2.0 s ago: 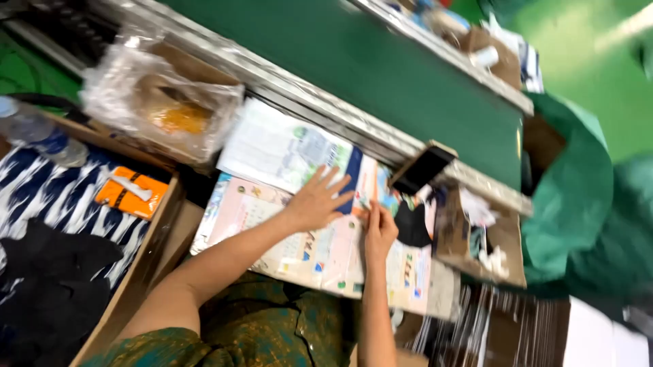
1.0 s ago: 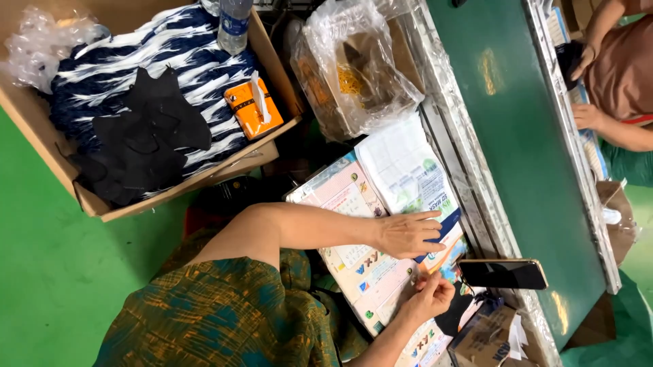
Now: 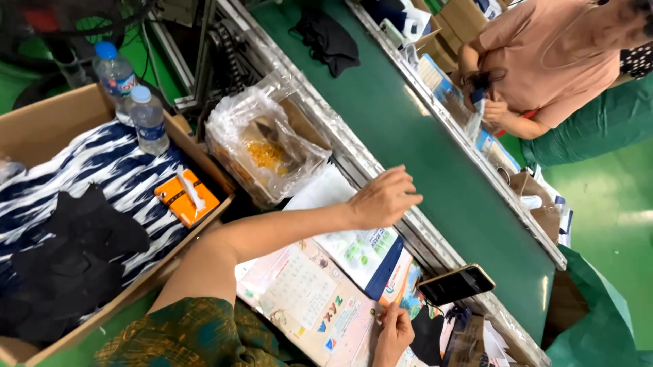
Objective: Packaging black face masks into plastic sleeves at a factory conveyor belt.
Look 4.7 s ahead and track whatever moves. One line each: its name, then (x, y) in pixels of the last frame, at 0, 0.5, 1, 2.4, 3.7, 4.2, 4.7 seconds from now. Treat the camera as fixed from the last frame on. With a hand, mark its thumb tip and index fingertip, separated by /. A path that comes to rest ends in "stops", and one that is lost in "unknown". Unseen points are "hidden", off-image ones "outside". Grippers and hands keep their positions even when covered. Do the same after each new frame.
stack of black face masks: (329, 41) (329, 41) (329, 41) (401, 291) (310, 327) (318, 320) (331, 334)
plastic mask sleeve with blue top: (365, 250) (365, 250) (365, 250) (365, 250) (365, 250) (365, 250) (350, 246)
left hand: (405, 207)/(420, 200) (404, 167)/(414, 162) (400, 140)/(409, 124) (407, 264)/(413, 254) (334, 340)/(364, 321) (372, 312)/(379, 299) (358, 274)/(363, 265)
right hand: (396, 304)/(385, 313) (393, 309)/(384, 315) (392, 311)/(384, 317) (421, 301)/(424, 286) (336, 333)/(362, 310) (325, 344)/(339, 323) (330, 337)/(338, 335)

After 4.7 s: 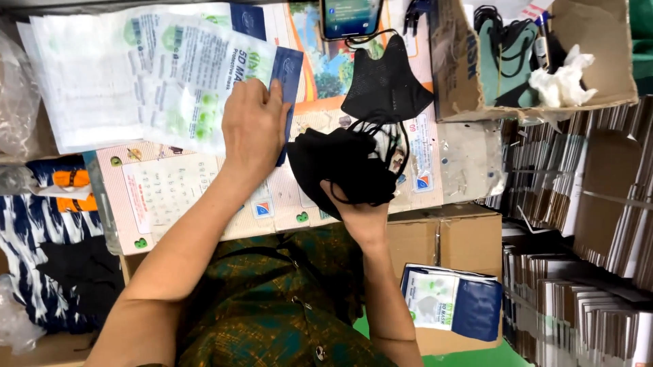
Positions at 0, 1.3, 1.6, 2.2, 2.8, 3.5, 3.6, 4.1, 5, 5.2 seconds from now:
stack of black face masks: (345, 168) (323, 189) (312, 231) hidden hidden hidden hidden hidden hidden hidden
plastic mask sleeve with blue top: (219, 92) (238, 114) (216, 165) (253, 199) (261, 209) (252, 206) (252, 213) outside stops
plastic mask sleeve with blue top: hidden (269, 100) (269, 100) (269, 100) (269, 100) (269, 100) (269, 100) (308, 111) (224, 78) (221, 74)
left hand: (285, 102)/(277, 85) (247, 157)/(238, 125) (292, 227)/(282, 174) (276, 248)/(278, 197) (291, 246)/(287, 225) (253, 215)/(264, 191) (236, 203)/(250, 186) (363, 181)/(373, 128) (293, 108)/(284, 64) outside
right hand: (326, 187)/(335, 177) (329, 188)/(352, 156) (305, 205)/(308, 176) (297, 227)/(294, 211) (310, 224)/(309, 217) (311, 209)/(311, 202) (322, 202)/(313, 191) outside (375, 87)/(376, 93) (379, 86)/(378, 92)

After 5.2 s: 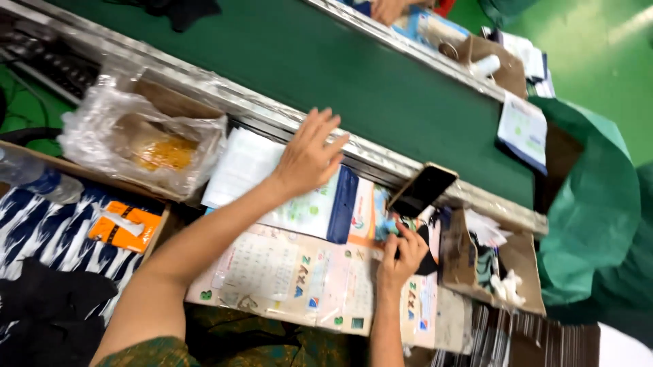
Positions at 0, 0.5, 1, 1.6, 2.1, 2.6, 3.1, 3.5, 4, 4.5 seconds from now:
stack of black face masks: (186, 10) (186, 10) (186, 10) (186, 10) (249, 6) (387, 210) (424, 278) (361, 283) (353, 297) (408, 266)
left hand: (339, 157)/(345, 135) (295, 74)/(305, 42) (298, 81)/(305, 57) (291, 64)/(295, 30) (246, 40)/(245, 7) (358, 206)/(371, 190) (347, 281)/(353, 240) (344, 285)/(361, 258) (345, 289)/(368, 269) (363, 205)/(358, 195)
right hand: (390, 235)/(388, 238) (394, 235)/(387, 247) (393, 236)/(386, 249) (394, 236)/(386, 249) (396, 238)/(389, 247) (395, 217)/(408, 183) (432, 284)/(449, 274) (377, 291)/(424, 270) (348, 281)/(370, 249) (375, 271)/(386, 261)

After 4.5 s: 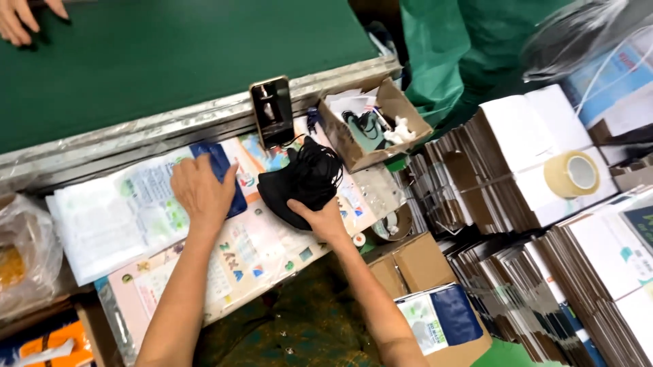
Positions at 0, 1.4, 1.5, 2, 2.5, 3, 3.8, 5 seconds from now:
stack of black face masks: (303, 181) (293, 195) (309, 195) hidden hidden hidden hidden hidden
plastic mask sleeve with blue top: (173, 194) (290, 223) (280, 213) (284, 208) (289, 223) (287, 140) hidden hidden
left hand: (231, 163)/(218, 159) (287, 213)/(285, 188) (272, 205)/(264, 169) (290, 218)/(287, 203) (301, 218)/(297, 212) (277, 177)/(238, 109) (296, 220)/(297, 194) (241, 233)/(237, 208)
right hand: (289, 206)/(293, 190) (300, 221)/(294, 214) (310, 220)/(302, 211) (304, 220)/(297, 208) (313, 218)/(321, 208) (346, 148)/(343, 161) (448, 342)/(458, 353) unknown

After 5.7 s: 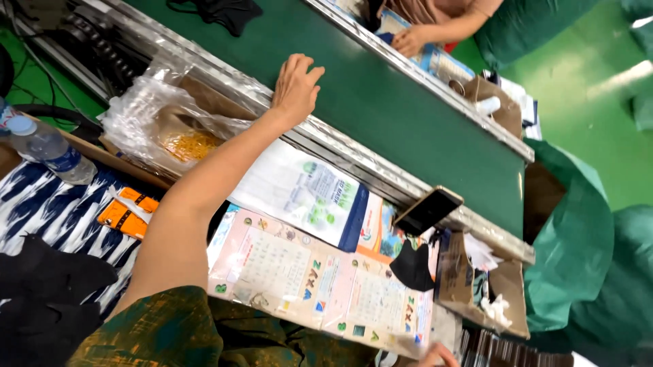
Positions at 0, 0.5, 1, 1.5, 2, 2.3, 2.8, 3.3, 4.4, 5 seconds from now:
stack of black face masks: (225, 12) (225, 12) (225, 12) (225, 12) (288, 24) (351, 118) outside (384, 256) (346, 287) (396, 277)
plastic mask sleeve with blue top: (321, 202) (321, 202) (321, 202) (321, 202) (321, 202) (321, 202) (321, 202) (321, 202) (321, 202) (305, 200)
left hand: (316, 89)/(322, 70) (305, 82)/(320, 62) (315, 84)/(328, 59) (307, 66)/(317, 15) (288, 49)/(290, 9) (341, 127)/(336, 117) (340, 219)/(351, 199) (363, 269)/(369, 244) (336, 293)/(372, 254) (345, 220)/(340, 206)

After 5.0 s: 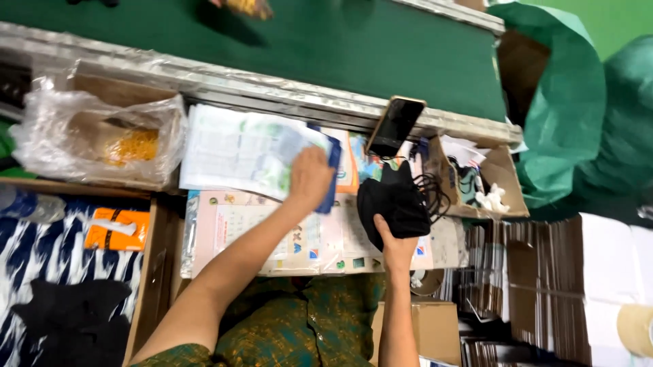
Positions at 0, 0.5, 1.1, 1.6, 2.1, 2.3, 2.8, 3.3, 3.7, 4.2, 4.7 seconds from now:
plastic mask sleeve with blue top: (289, 161) (305, 163) (324, 183) (374, 218) (367, 221) (363, 215) (355, 205) (345, 173) (425, 51) stops
left hand: (331, 169)/(321, 157) (355, 187)/(348, 179) (362, 183)/(363, 177) (402, 220)/(401, 191) (390, 224)/(384, 197) (390, 216)/(389, 202) (385, 215)/(382, 207) (358, 143)/(353, 118) (275, 148)/(266, 126) (121, 172)/(122, 159) (131, 178)/(128, 165)
right hand: (377, 217)/(391, 208) (387, 217)/(408, 200) (381, 206)/(396, 201) (412, 218)/(413, 211) (416, 214)/(406, 203) (403, 212)/(411, 205) (407, 206)/(406, 207) (397, 163)/(407, 172) (486, 127)/(489, 114) (411, 200)/(411, 191) (397, 211)/(397, 200)

